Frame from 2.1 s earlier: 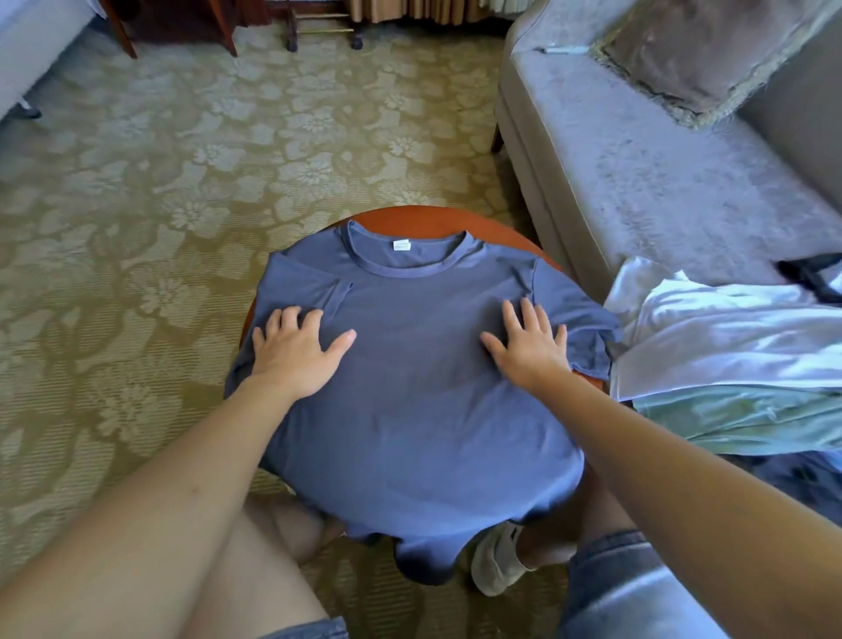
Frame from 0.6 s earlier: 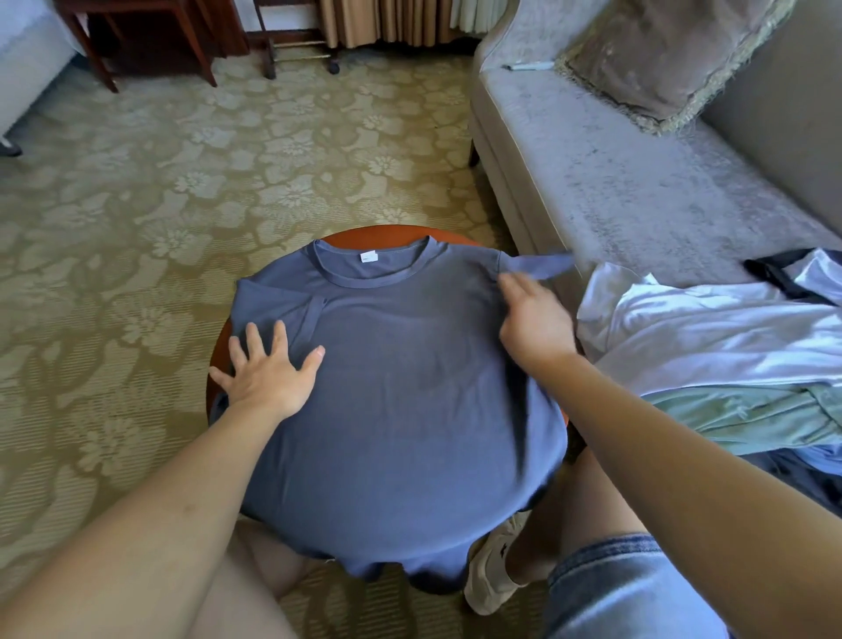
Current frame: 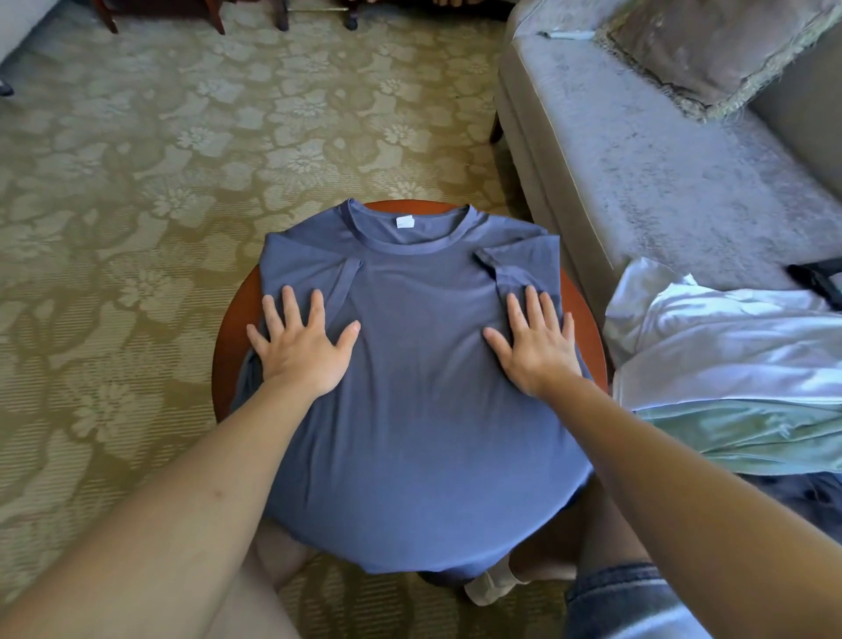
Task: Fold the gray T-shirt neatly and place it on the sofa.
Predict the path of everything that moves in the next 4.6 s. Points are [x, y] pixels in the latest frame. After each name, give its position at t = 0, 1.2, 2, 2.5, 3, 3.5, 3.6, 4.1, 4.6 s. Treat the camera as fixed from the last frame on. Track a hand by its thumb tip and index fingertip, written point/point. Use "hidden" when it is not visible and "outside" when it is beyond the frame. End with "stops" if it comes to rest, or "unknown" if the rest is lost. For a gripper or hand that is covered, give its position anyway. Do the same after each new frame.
gray T-shirt: [418, 389] [430, 384] [426, 374] [453, 431] [475, 581] [473, 529] [467, 472] [432, 329] [420, 333]
left hand: [355, 321]/[313, 290] [240, 283]/[216, 257] [252, 464]/[227, 421] [279, 416]/[279, 370] [214, 508]/[246, 502] [216, 432]/[223, 446] [191, 360]/[198, 360] [227, 206]/[215, 195] [318, 310]/[266, 279]
right hand: [487, 330]/[511, 296] [607, 283]/[612, 245] [608, 425]/[625, 384] [667, 413]/[661, 380] [841, 460]/[812, 483] [762, 396]/[745, 362] [726, 357]/[712, 333] [614, 190]/[602, 208] [490, 292]/[511, 263]

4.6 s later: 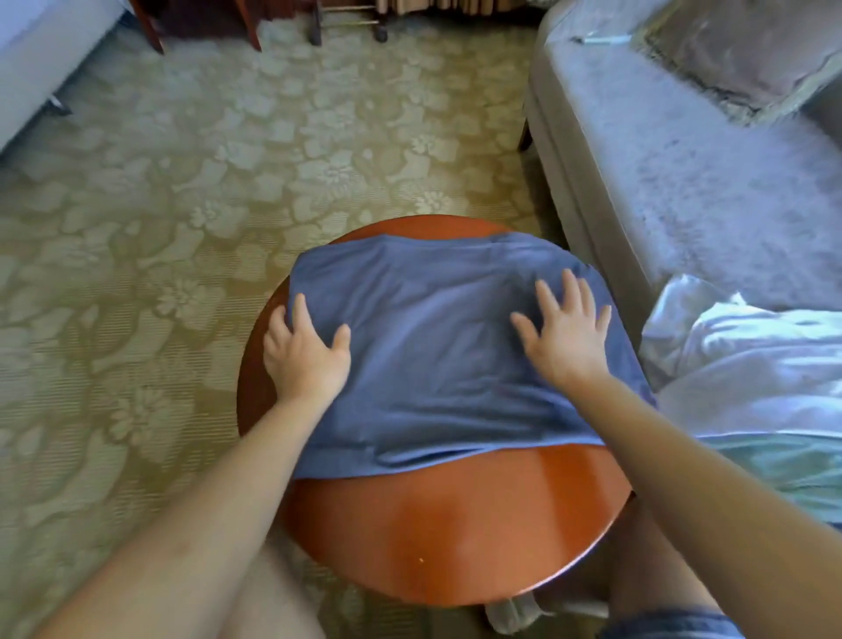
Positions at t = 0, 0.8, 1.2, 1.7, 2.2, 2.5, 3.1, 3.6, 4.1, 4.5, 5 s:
gray T-shirt: [445, 353] [438, 363] [464, 358] [519, 358] [489, 366] [461, 364] [480, 407] [459, 424] [699, 497] outside outside
left hand: [343, 328]/[292, 296] [307, 367]/[302, 334] [390, 328]/[382, 250] [539, 412]/[510, 358] [462, 418]/[431, 350] [354, 346]/[304, 297] [410, 402]/[373, 333] [370, 426]/[373, 399] [631, 440]/[639, 363] outside outside
right hand: [518, 312]/[542, 281] [502, 371]/[520, 334] [578, 353]/[583, 345] [598, 384]/[587, 370] [543, 341]/[570, 304] [538, 354]/[548, 364] [575, 410]/[634, 353] [590, 447]/[559, 409] outside unknown

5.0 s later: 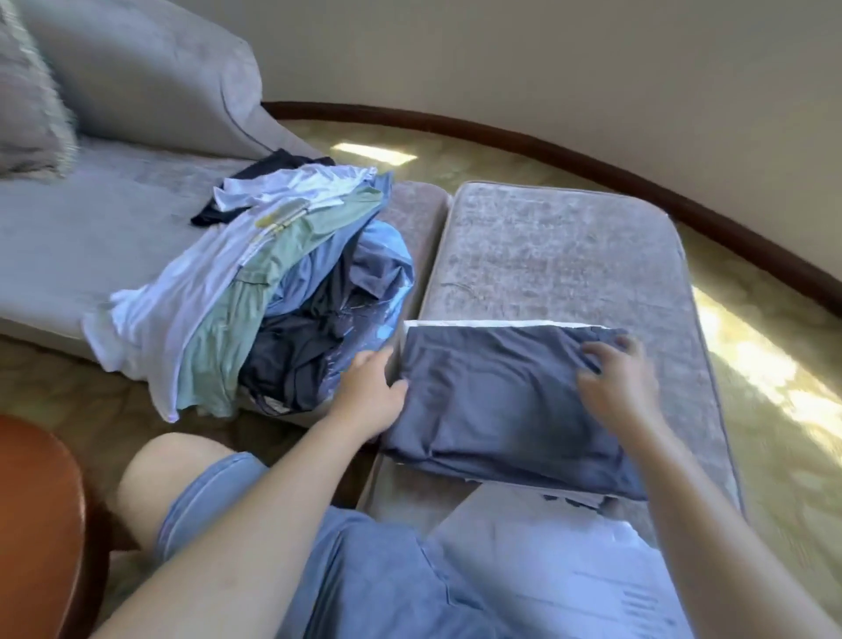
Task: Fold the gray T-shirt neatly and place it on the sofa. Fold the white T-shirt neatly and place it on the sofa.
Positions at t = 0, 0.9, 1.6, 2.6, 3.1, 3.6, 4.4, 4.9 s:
gray T-shirt: [507, 406] [426, 341] [426, 341] [426, 341] hidden hidden hidden hidden
white Tigger T-shirt: [217, 257] [217, 257] [233, 252] outside outside outside outside outside
left hand: [404, 378]/[386, 346] [102, 387]/[81, 366] [99, 392]/[62, 370] outside unknown
right hand: [583, 373]/[583, 351] [213, 323]/[206, 306] [144, 318]/[150, 324] outside outside outside outside outside

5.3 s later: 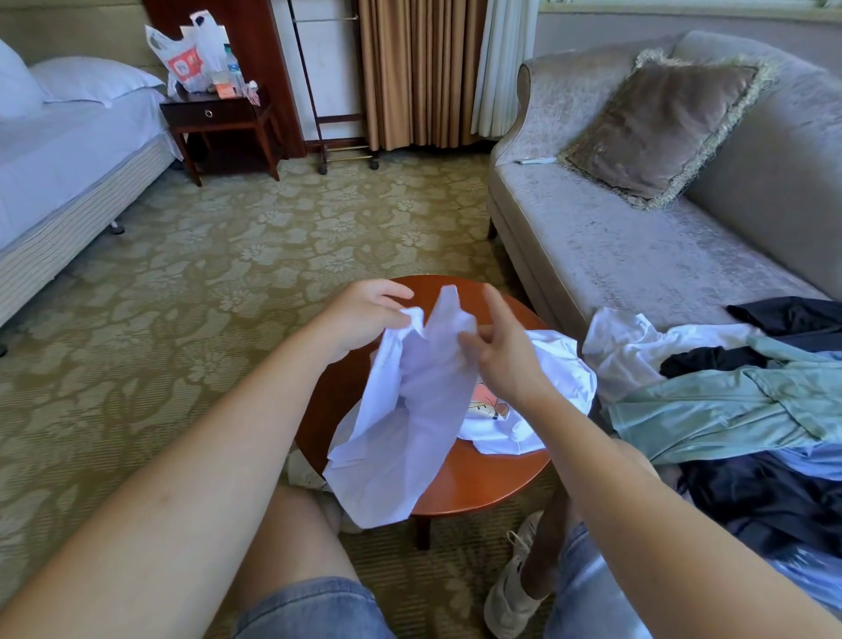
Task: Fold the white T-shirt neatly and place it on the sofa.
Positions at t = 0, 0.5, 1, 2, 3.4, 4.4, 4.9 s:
white Tigger T-shirt: [434, 395] [429, 410] [435, 392] [536, 353] outside [439, 399] [429, 399]
left hand: [405, 320]/[412, 295] [406, 321]/[410, 298] [358, 390]/[350, 389] [282, 137]/[269, 123] outside [380, 372]/[354, 349] [397, 394]/[372, 367]
right hand: [465, 333]/[484, 286] [411, 334]/[408, 341] [467, 280]/[462, 289] [799, 186]/[785, 190] outside [487, 351]/[501, 325] [444, 386]/[461, 358]

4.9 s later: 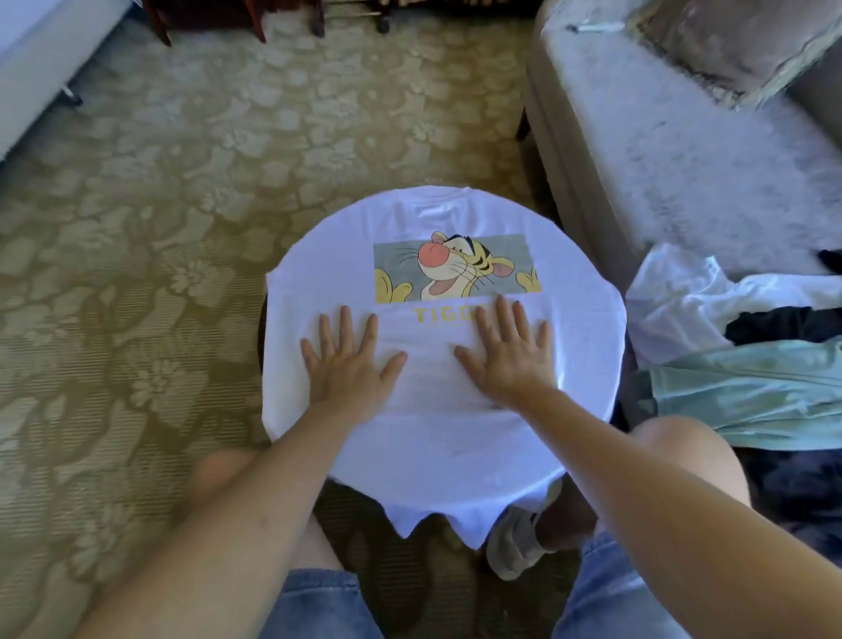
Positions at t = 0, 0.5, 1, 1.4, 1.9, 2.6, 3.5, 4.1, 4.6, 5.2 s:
white Tigger T-shirt: [437, 356] [451, 380] [460, 355] [476, 361] [470, 352] [444, 358] [432, 367] [425, 356] [427, 352] [437, 365]
left hand: [398, 349]/[368, 311] [417, 400]/[381, 380] [302, 310]/[263, 291] [328, 302]/[261, 280] [282, 287]/[252, 256] [297, 259]/[257, 178] [346, 309]/[309, 275] [519, 321]/[499, 279] [517, 322]/[499, 280] [400, 311]/[369, 272]
right hand: [458, 344]/[481, 305] [488, 403]/[515, 380] [381, 322]/[399, 285] [445, 312]/[462, 275] [441, 311]/[457, 274] [357, 327]/[382, 277] [425, 307]/[447, 282] [626, 290]/[628, 293] [632, 271]/[616, 283] [525, 319]/[512, 291]

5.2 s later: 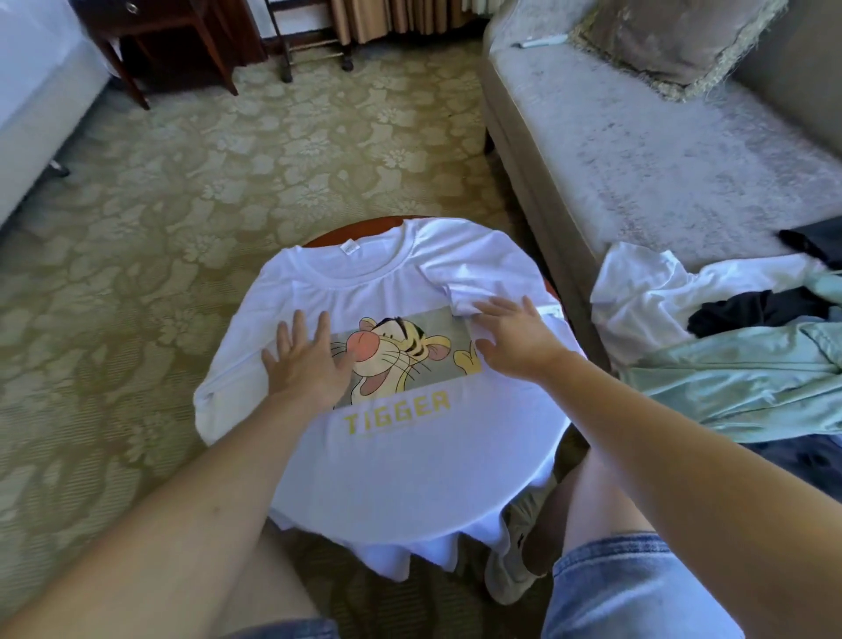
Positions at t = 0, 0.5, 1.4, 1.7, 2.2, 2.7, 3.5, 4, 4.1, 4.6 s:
white Tigger T-shirt: [395, 395] [395, 396] [401, 399] [390, 396] [401, 346] [391, 360] [396, 418] [384, 421] [381, 429] [389, 554]
left hand: [351, 346]/[320, 311] [335, 349]/[288, 319] [252, 439]/[178, 414] [213, 387]/[217, 352] [266, 340]/[217, 306] [244, 424]/[183, 382] [208, 407]/[204, 379] [184, 388]/[197, 377] [178, 403]/[202, 405] [87, 507]/[92, 550]
right hand: [476, 339]/[464, 312] [452, 332]/[468, 296] [591, 361]/[604, 355] [562, 310]/[540, 292] [529, 275]/[548, 246] [579, 343]/[595, 314] [582, 373]/[570, 339] [624, 330]/[606, 358] [630, 326]/[607, 346] [714, 381]/[725, 429]

